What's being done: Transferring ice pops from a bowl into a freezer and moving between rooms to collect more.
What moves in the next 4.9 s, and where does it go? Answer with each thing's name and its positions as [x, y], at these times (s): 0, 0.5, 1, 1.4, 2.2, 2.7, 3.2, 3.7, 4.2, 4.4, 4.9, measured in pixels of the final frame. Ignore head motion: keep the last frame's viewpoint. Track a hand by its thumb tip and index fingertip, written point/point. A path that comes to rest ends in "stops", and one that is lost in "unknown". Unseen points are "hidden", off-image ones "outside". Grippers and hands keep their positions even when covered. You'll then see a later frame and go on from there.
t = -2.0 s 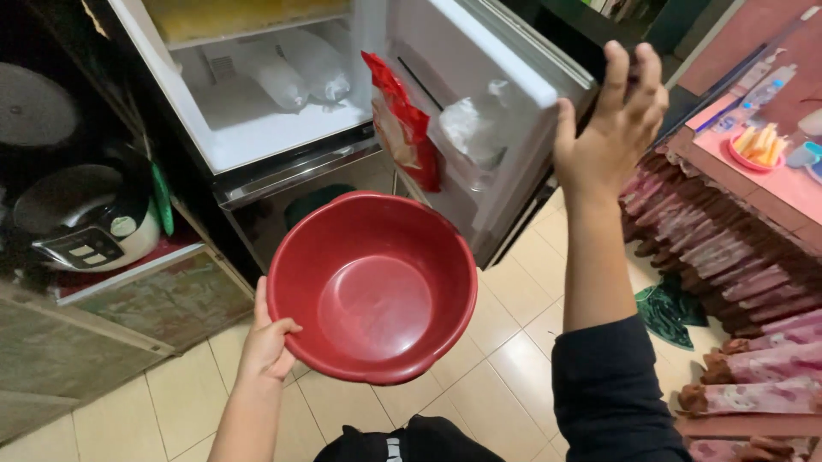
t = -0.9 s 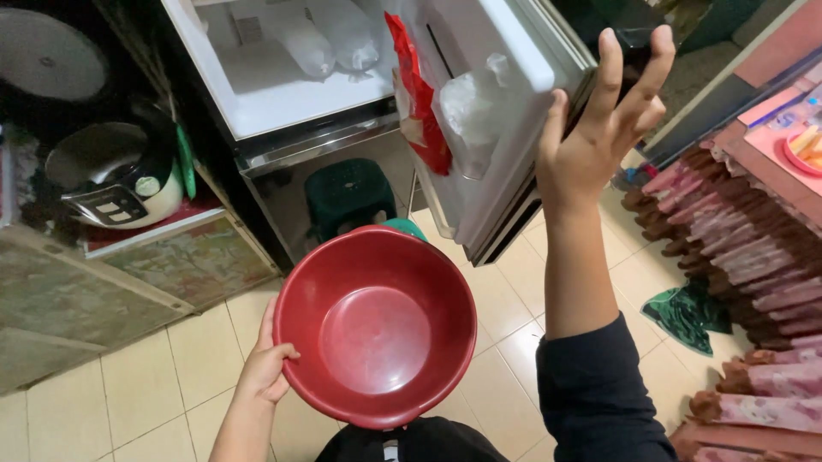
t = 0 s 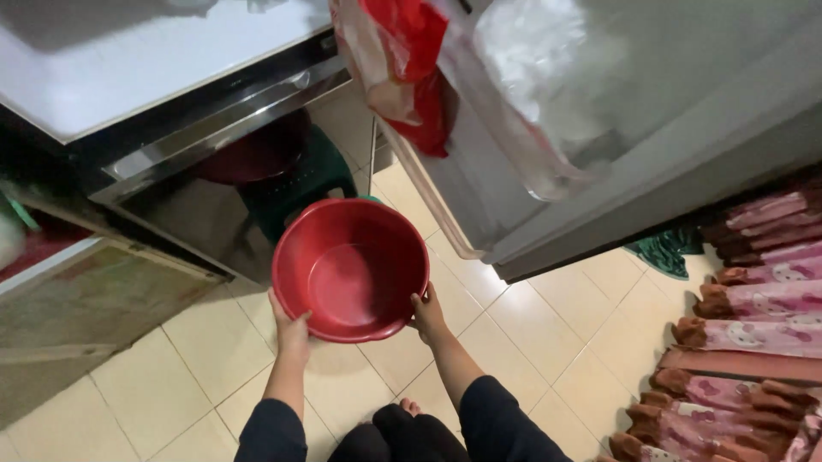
red plastic basin: [351, 269] [349, 261] [401, 287] [367, 277] [528, 322] [732, 370] outside outside outside outside outside
left hand: [315, 305]/[268, 282] [313, 307]/[272, 278] [356, 323]/[330, 281] [328, 324]/[291, 281] [463, 309]/[441, 291] [696, 295]/[686, 254] [762, 187]/[760, 136] [817, 117]/[815, 78] outside outside outside
right hand: [413, 289]/[422, 272] [409, 292]/[421, 278] [465, 332]/[475, 315] [417, 309]/[442, 281] [594, 375]/[618, 337] [798, 422]/outside outside outside outside outside outside

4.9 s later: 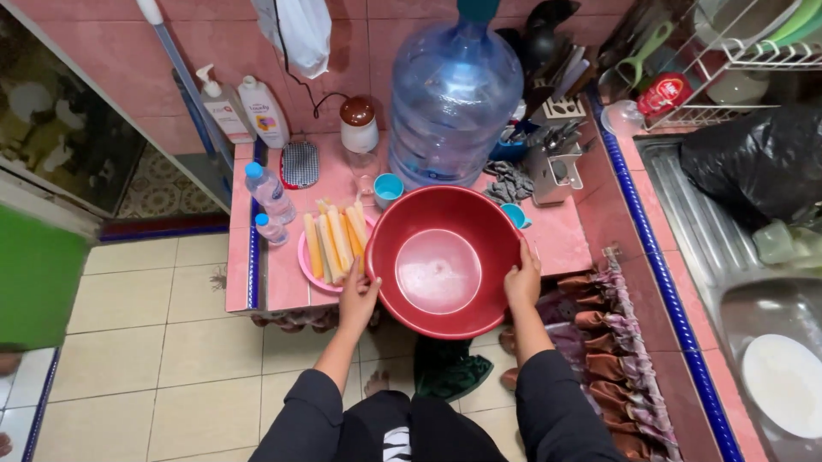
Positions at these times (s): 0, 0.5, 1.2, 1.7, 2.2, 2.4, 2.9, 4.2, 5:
bunch of orange and cream ice pops: [338, 240] [337, 244] [332, 238] [400, 232] [430, 273] [432, 275] [435, 272] [435, 261] [435, 261]
small bunch of orange and cream ice pops: hidden hidden hidden [354, 238] [354, 238] [354, 238] [354, 238] [353, 241] [440, 251]
left hand: [377, 279]/[355, 255] [329, 263]/[325, 252] [332, 261]/[319, 246] [397, 266]/[380, 238] [424, 294]/[416, 282] [423, 298]/[414, 290] [434, 283]/[414, 270] [342, 273]/[341, 246] [439, 264]/[432, 258]
right hand: [514, 265]/[523, 236] [350, 257]/[354, 233] [333, 262]/[345, 253] [405, 255]/[416, 245] [428, 291]/[434, 284] [426, 296]/[435, 289] [435, 288]/[448, 276] [341, 241]/[362, 234] [428, 247]/[433, 245]

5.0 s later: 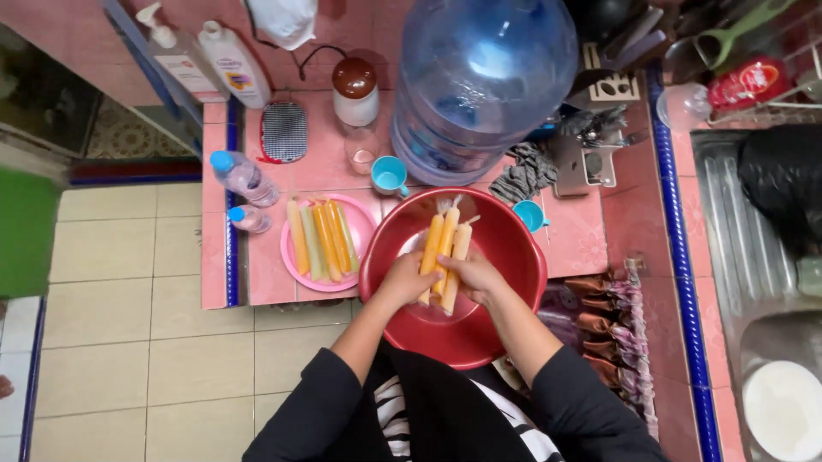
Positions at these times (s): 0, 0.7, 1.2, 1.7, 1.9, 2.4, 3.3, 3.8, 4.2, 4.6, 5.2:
small bunch of orange and cream ice pops: [444, 257] [473, 266] [457, 265] [457, 265] [457, 265] [457, 265] hidden hidden hidden hidden hidden
bunch of green and orange ice pops: [321, 239] [321, 239] [324, 240] [322, 228] [320, 232] [327, 230] [434, 263] [427, 265] [425, 264] [432, 258] [404, 264]
left hand: [442, 274]/[434, 263] [470, 287]/[458, 258] [310, 247]/[297, 236] [312, 263]/[300, 254] [319, 264]/[304, 257] [335, 248]/[316, 242] [439, 288]/[425, 268] [416, 274]/[401, 260] [406, 269]/[392, 244] [428, 292]/[427, 259] [376, 271]/[364, 226]
right hand: [431, 255]/[436, 248] [471, 260]/[482, 247] [328, 225]/[344, 209] [321, 254]/[355, 239] [316, 256]/[347, 244] [313, 238]/[334, 230] [425, 276]/[435, 266] [438, 278]/[456, 264] [438, 281]/[458, 259] [429, 291]/[441, 266] [525, 291]/[549, 261]

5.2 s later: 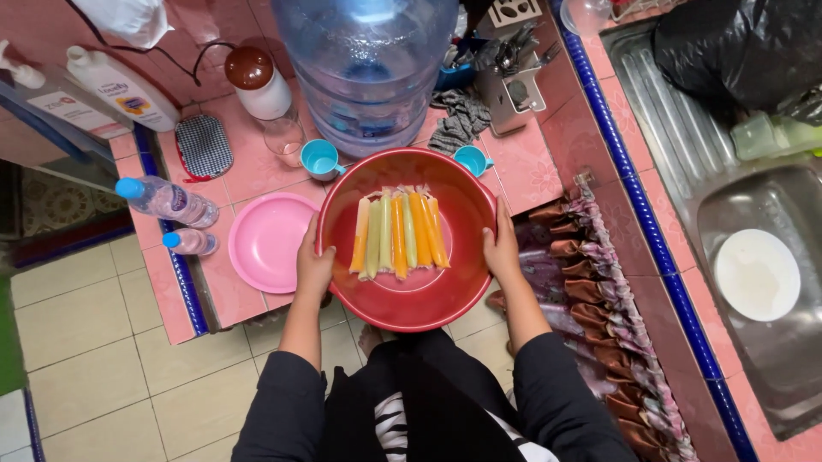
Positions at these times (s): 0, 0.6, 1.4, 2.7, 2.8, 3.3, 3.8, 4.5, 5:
red plastic basin: [407, 240] [413, 294] outside outside outside outside outside outside outside
left hand: [335, 251]/[310, 210] [333, 305]/[307, 259] outside outside outside outside outside outside outside
right hand: [486, 229]/[499, 193] [505, 270]/[518, 232] [536, 389]/[520, 373] outside outside outside outside outside outside

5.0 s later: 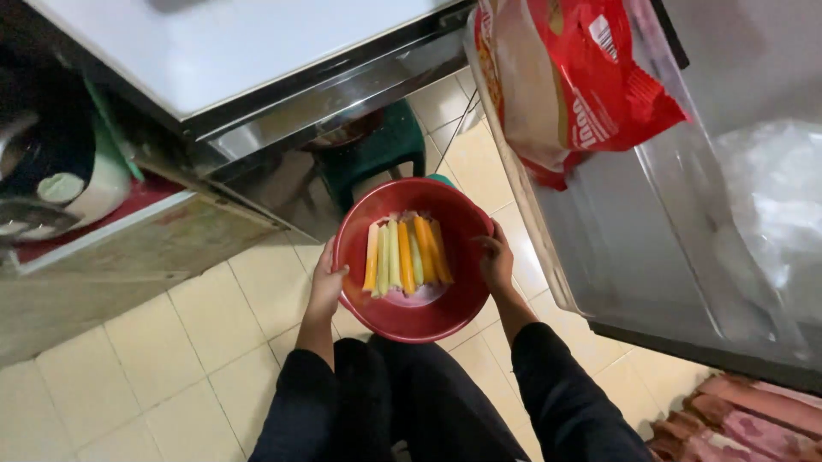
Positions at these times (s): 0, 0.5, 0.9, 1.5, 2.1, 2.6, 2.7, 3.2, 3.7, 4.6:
red plastic basin: [415, 261] [412, 239] stops
pair of orange ice pops: [429, 249] [429, 249] [428, 246] [426, 246] [429, 219] [339, 127] [321, 110] [276, 34] outside outside
left hand: [353, 266]/[335, 229] [362, 243]/[344, 207] [400, 258]/[407, 226] [408, 266]/[411, 240] [408, 251]/[408, 224] [334, 170]/[306, 136] [316, 142]/[291, 112] [250, 52]/[241, 48] [254, 7]/outside outside
right hand: [485, 248]/[467, 236] [474, 244]/[470, 222] [417, 257]/[431, 230] [407, 248]/[426, 246] [395, 226]/[407, 209] [323, 175]/[325, 119] [300, 166]/[303, 108] [301, 53]/[294, 27] [276, 9]/outside outside

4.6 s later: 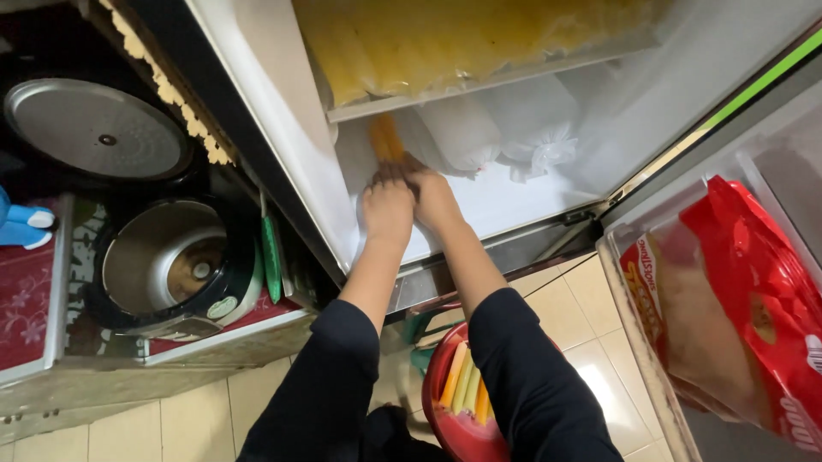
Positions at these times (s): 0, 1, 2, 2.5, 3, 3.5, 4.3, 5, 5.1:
pair of orange ice pops: [387, 144] [352, 153] stops
pair of orange and cream ice pops: hidden hidden [508, 389] [507, 382] [513, 383] [474, 318] [404, 157] [389, 139] [388, 138]
left hand: [402, 186]/[399, 190] [378, 203]/[374, 205] [474, 426]/[478, 408] [476, 423]/[478, 407] [495, 407]/[495, 409] [474, 335]/[469, 322] [405, 172]/[399, 165] [392, 177]/[396, 179] [392, 174]/[396, 176]
right hand: [397, 186]/[394, 176] [382, 192]/[371, 179] [509, 416]/[526, 405] [494, 405]/[500, 408] [504, 404]/[506, 403] [475, 360]/[483, 332] [427, 190]/[426, 177] [417, 175]/[408, 174] [415, 174]/[407, 171]

